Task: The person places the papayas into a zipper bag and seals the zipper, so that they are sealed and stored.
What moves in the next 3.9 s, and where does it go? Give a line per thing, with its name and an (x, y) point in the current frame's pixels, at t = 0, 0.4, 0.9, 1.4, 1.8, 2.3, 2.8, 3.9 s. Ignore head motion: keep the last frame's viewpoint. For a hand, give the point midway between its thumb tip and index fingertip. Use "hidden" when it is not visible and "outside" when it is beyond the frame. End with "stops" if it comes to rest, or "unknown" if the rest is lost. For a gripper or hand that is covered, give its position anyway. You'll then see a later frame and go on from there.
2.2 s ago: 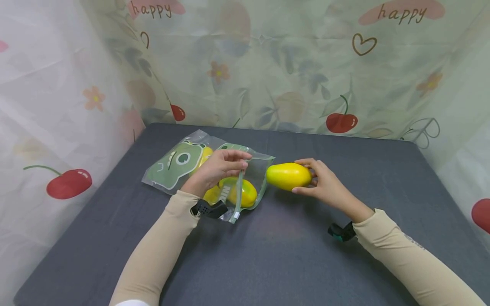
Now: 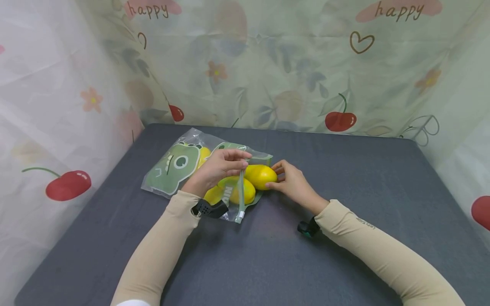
yellow papaya: (260, 177) (256, 177) (253, 178) (252, 178) (251, 179) (250, 178) stops
right hand: (267, 176) (264, 176) (261, 178) (261, 182) (261, 185) (260, 185) (260, 184) (263, 192)

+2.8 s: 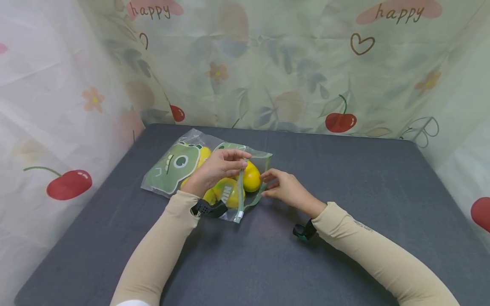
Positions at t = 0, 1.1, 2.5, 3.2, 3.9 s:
left hand: (249, 160) (248, 159) (248, 159) (239, 176) (246, 226)
right hand: (260, 184) (263, 192) (241, 213) (249, 208) (251, 205)

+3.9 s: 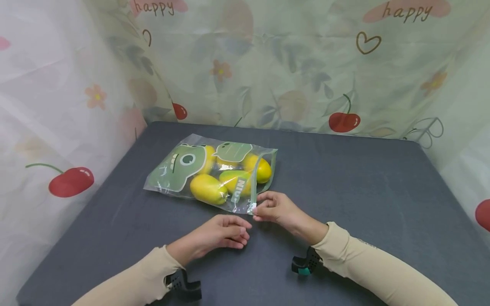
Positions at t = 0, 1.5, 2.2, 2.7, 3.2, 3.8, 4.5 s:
clear zipper bag with green cartoon print: (214, 172) (214, 171) (214, 171) (215, 171) (216, 172) (229, 175) (233, 177)
left hand: (249, 226) (251, 206) (252, 208) (254, 211) (255, 212) (261, 219) (262, 230)
right hand: (254, 205) (253, 203) (256, 192) (261, 181) (267, 171) (288, 155) (293, 153)

